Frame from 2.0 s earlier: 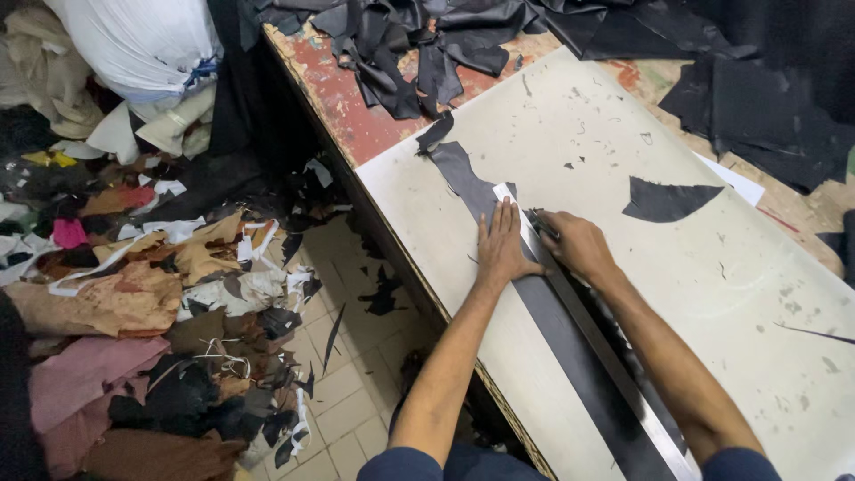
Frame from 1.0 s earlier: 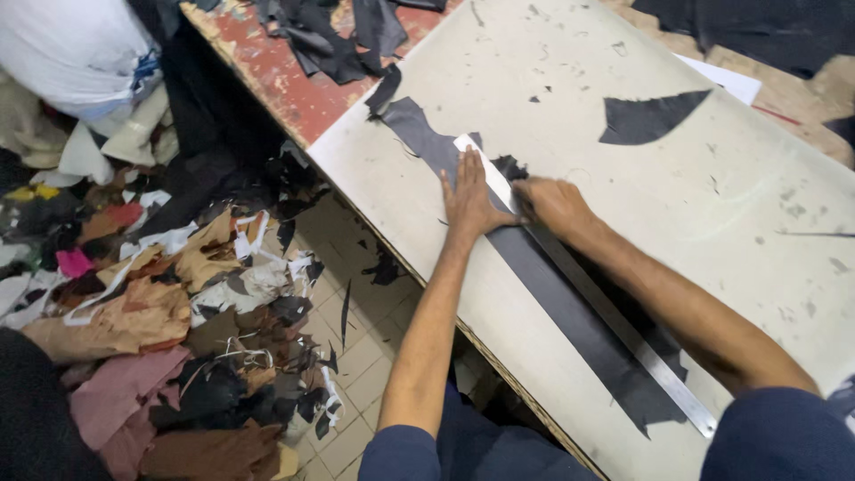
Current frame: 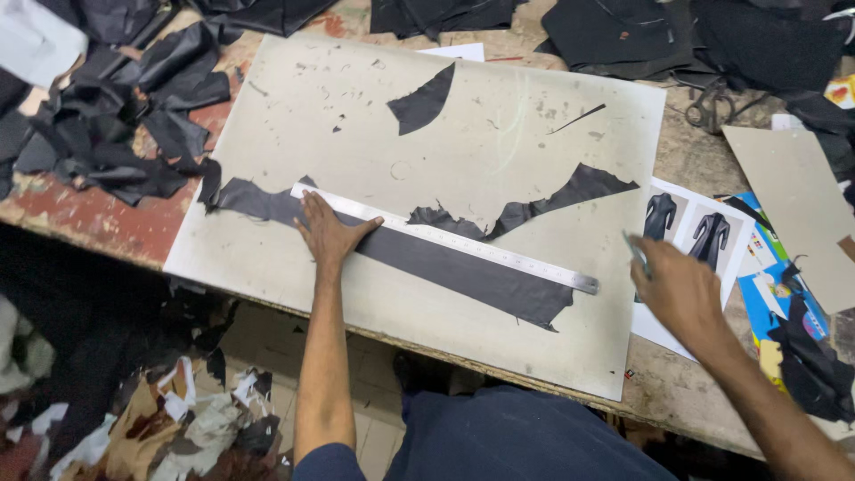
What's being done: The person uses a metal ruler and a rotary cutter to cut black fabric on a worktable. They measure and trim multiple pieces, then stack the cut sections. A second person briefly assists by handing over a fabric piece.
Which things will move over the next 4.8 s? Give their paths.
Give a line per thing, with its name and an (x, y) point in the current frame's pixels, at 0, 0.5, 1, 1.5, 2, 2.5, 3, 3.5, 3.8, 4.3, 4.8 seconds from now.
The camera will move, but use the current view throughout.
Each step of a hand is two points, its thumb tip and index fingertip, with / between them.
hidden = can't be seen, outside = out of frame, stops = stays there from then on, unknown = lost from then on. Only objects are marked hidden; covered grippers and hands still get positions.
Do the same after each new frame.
long metal ruler: (444, 239) (444, 211) (457, 218) (484, 200) (491, 176) stops
teal cutter knife: (637, 254) (562, 310) (568, 347) (570, 318) (578, 323) (556, 353) (537, 380) (595, 388) (445, 338) (320, 198) (305, 283)
long black fabric strip: (407, 254) (384, 239) (384, 239) (389, 240) (397, 244) (390, 242) (397, 245) (412, 248) (441, 254) (414, 238) (406, 241)
small black corner offcut: hidden hidden hidden hidden hidden hidden (554, 320) (568, 368) (569, 360) stops
left hand: (386, 220)/(308, 189) (433, 188)/(401, 152) (506, 246)/(518, 244) (495, 210)/(498, 193) (521, 328)/(540, 311) (559, 287)/(563, 273) (559, 290)/(567, 271) (383, 233)/(385, 205) (309, 202)/(305, 185) (313, 196)/(309, 179) (318, 198)/(321, 186)
right hand: (636, 265)/(635, 242) (560, 310)/(574, 294) (564, 348)/(580, 336) (560, 309)/(571, 309) (568, 333)/(570, 336) (561, 309)/(564, 312) (532, 398)/(537, 400) (597, 414)/(603, 420) (443, 352)/(440, 357) (321, 209)/(326, 218) (304, 299)/(308, 303)

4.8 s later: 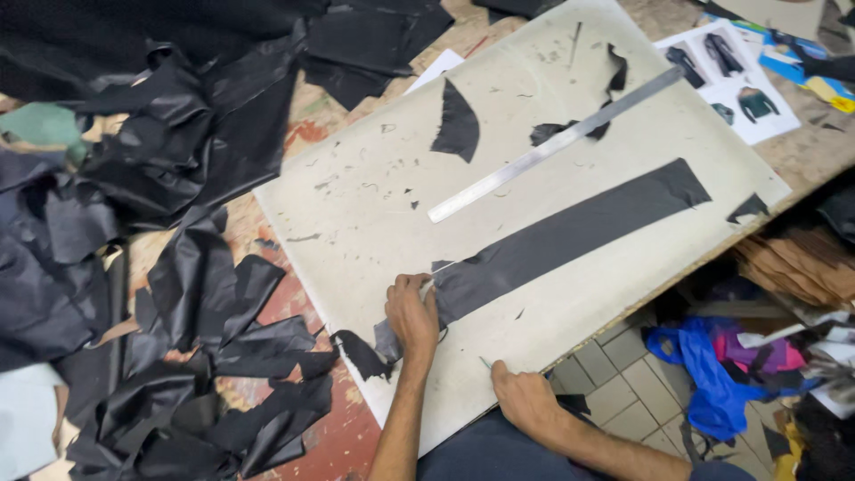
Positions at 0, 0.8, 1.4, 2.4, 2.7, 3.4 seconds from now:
teal cutter knife: (489, 365) (671, 186) (699, 167) (804, 163) (792, 152) (763, 126)
long black fabric strip: (568, 240) (559, 233) (568, 209) (730, 57) stops
ragged narrow black offcut: (604, 107) (604, 107) (604, 107) (594, 91) (530, 127) (522, 128)
triangular black fabric scrap: (456, 124) (456, 124) (456, 124) (456, 124) (456, 124) (472, 119)
left hand: (435, 287)/(428, 276) (435, 276)/(426, 278) (402, 243)/(396, 246) (601, 94)/(583, 66) (507, 101)/(500, 95) (459, 121)/(453, 119)
right hand: (498, 379)/(504, 379) (659, 198)/(670, 191) (677, 168)/(667, 180) (788, 166)/(802, 160) (735, 136)/(755, 110) (625, 232)/(608, 216)

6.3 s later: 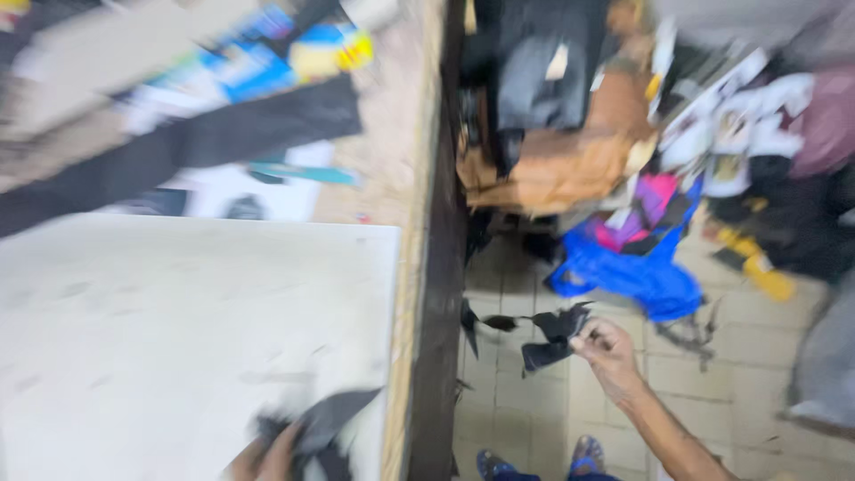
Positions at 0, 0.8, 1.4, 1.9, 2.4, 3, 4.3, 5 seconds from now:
curved black fabric offcut: hidden (237, 312) (237, 312) (77, 254) outside stops
right hand: (566, 337)/(574, 330) outside outside/(162, 459) outside (244, 410)/(225, 408) (279, 384)/(246, 379) outside/(218, 447) (20, 455)/outside

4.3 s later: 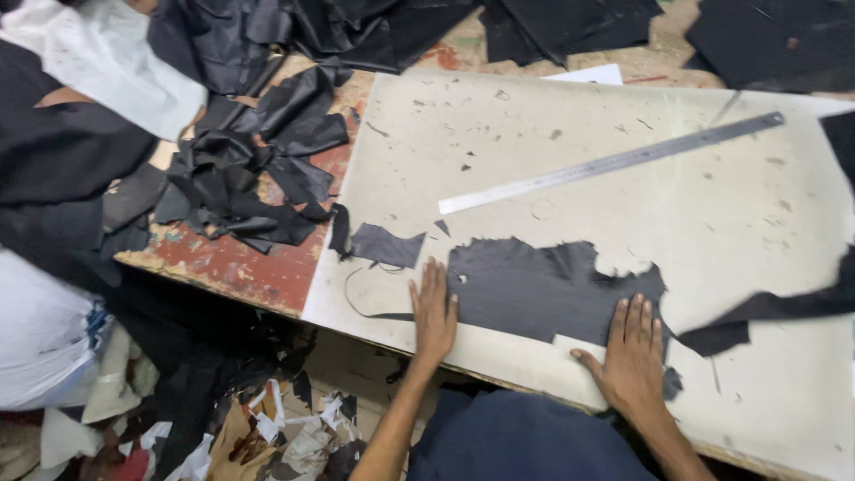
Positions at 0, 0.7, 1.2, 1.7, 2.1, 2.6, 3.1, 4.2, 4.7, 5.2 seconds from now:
long metal ruler: (612, 163) (601, 165) (650, 186) (640, 338) (633, 350) (642, 348) (638, 349) (652, 346) (664, 351) (668, 358)
teal cutter knife: outside outside outside outside outside outside outside outside (600, 375) (503, 313)
left hand: (453, 293)/(437, 261) (473, 280)/(483, 262) (468, 217)/(470, 206) (478, 312)/(480, 297) (452, 314)/(457, 303) (460, 306)/(467, 297) (461, 312)/(467, 302) (462, 306)/(472, 299) (515, 298)/(551, 316) (539, 333)/(564, 334)
right hand: (571, 348)/(623, 300) (642, 184)/(611, 153) (717, 190)/(713, 184) (730, 364)/(731, 347) (750, 394)/(747, 376) (766, 397)/(757, 380) (767, 396)/(752, 370) outside (625, 392)/(618, 367) (491, 333)/(482, 315)

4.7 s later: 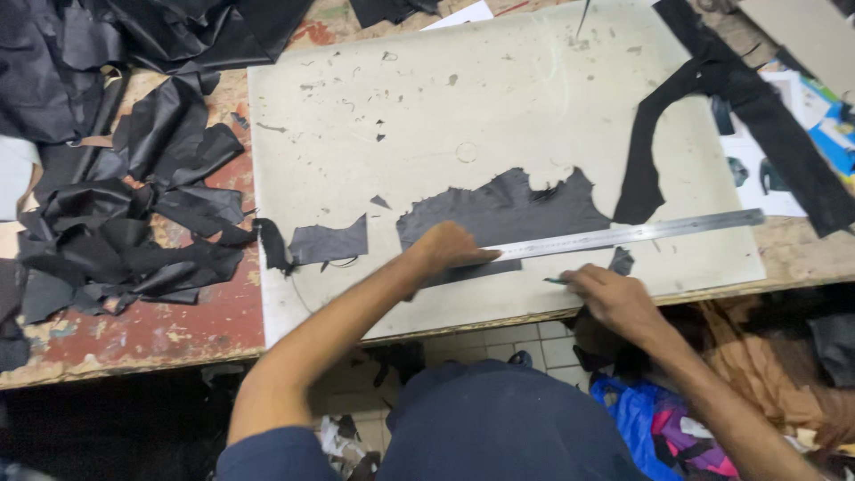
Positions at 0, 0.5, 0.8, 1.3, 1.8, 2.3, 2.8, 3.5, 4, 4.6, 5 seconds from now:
long metal ruler: (601, 239) (603, 241) (594, 242) (592, 241) (604, 242) (590, 189) (584, 185) (583, 188) (584, 187) (596, 186) (586, 192)
teal cutter knife: (561, 281) (460, 263) (453, 266) (682, 232) (668, 231) (668, 162) (666, 160) (677, 176) (576, 210) (430, 217) hidden
left hand: (463, 248)/(499, 251) (495, 270)/(516, 262) (467, 264)/(513, 260) (448, 239)/(501, 253) (420, 273)/(425, 260) (418, 216)/(416, 210) (418, 222)/(423, 210) (415, 226)/(423, 214) (417, 213)/(421, 215) (466, 210)/(485, 205) (459, 210)/(478, 213)
right hand: (585, 287)/(572, 268) (455, 287)/(441, 274) (451, 290)/(440, 277) (708, 246)/(685, 235) (676, 238)/(661, 220) (649, 173)/(651, 166) (640, 169)/(643, 159) (648, 175)/(653, 158) (583, 216)/(570, 198) (430, 226)/(417, 215) (554, 215)/(534, 206)

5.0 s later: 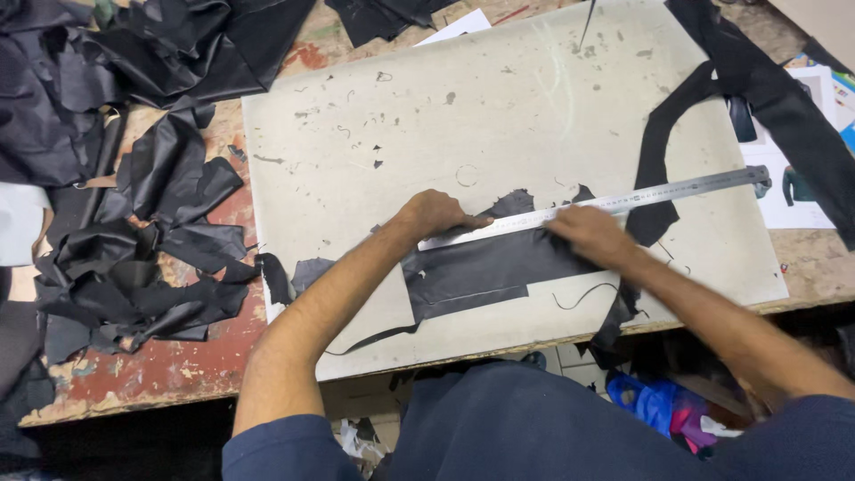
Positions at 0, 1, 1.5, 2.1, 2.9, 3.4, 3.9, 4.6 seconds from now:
long metal ruler: (594, 208) (588, 209) (588, 209) (588, 209) (588, 209) (588, 209) (588, 209) (559, 184)
teal cutter knife: hidden hidden (455, 290) (455, 334) (601, 265) outside (765, 193) hidden
wide jagged black fabric piece: (501, 262) (499, 264) (527, 257) (527, 257) (543, 259) (817, 171) (820, 182) hidden
curved black fabric offcut: (657, 136) (657, 136) (657, 136) (657, 136) (657, 136) (651, 173) (551, 31) (391, 263)
left hand: (464, 225)/(484, 227) (578, 250)/(596, 223) (420, 250)/(412, 248) (424, 247)/(417, 246) (540, 279)/(548, 218) (686, 103)/(685, 82) (492, 51)/(486, 42) (419, 333)/(414, 320)
right hand: (562, 231)/(541, 221) (634, 317)/(638, 306) (450, 288)/(457, 281) (451, 332)/(456, 318) (604, 263)/(614, 252) outside (746, 210)/(766, 175) (648, 157)/(674, 129)

